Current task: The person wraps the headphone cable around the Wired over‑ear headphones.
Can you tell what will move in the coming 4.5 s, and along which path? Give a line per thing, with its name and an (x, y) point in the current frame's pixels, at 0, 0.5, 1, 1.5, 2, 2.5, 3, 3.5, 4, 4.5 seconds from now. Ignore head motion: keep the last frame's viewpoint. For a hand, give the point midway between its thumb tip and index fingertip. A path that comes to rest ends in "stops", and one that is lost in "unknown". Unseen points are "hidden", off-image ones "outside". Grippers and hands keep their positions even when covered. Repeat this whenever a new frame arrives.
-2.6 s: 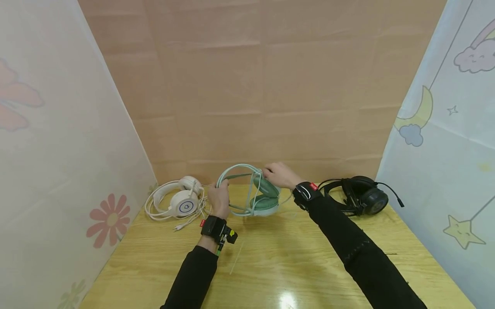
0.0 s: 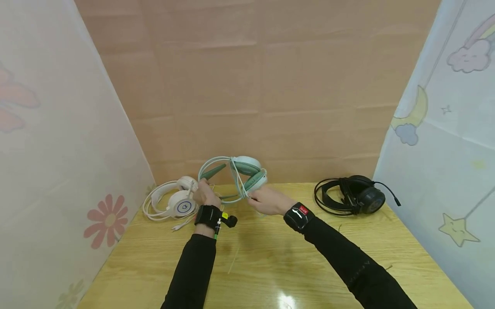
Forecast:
mint green and white wired headphones: hidden (230, 179) (232, 172) (228, 166) (227, 166) (222, 164) (221, 168) (212, 168) stops

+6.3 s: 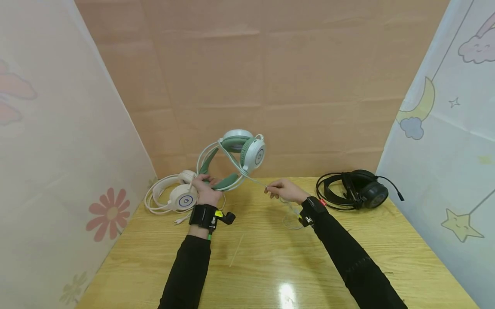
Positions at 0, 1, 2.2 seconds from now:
mint green and white wired headphones: (233, 159) (248, 173) (257, 190)
left hand: (209, 179) (221, 180) (230, 184)
right hand: (269, 192) (272, 177) (272, 160)

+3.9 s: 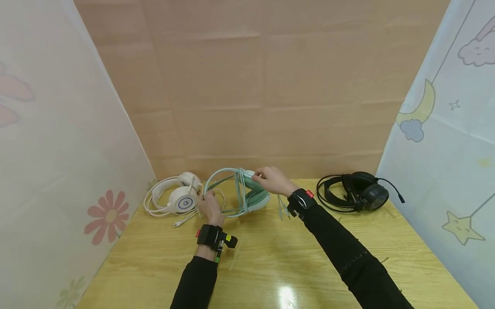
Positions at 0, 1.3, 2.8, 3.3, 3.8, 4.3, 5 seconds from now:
mint green and white wired headphones: (238, 191) (240, 189) (235, 183) (235, 181) (230, 177) (225, 173) (235, 175)
right hand: (255, 179) (259, 188) (257, 206) (257, 209) (265, 210) (281, 211) (294, 193)

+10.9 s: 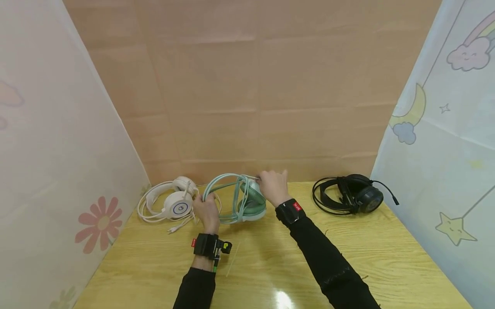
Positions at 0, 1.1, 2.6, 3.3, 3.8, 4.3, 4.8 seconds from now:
mint green and white wired headphones: (237, 198) (234, 195) (232, 191) (230, 184) (232, 182) (239, 181) (244, 185)
left hand: (214, 199) (210, 201) (207, 198) (207, 204) (211, 204) (220, 205) (224, 205)
right hand: (259, 181) (268, 192) (255, 205) (249, 215) (256, 209) (258, 204) (260, 203)

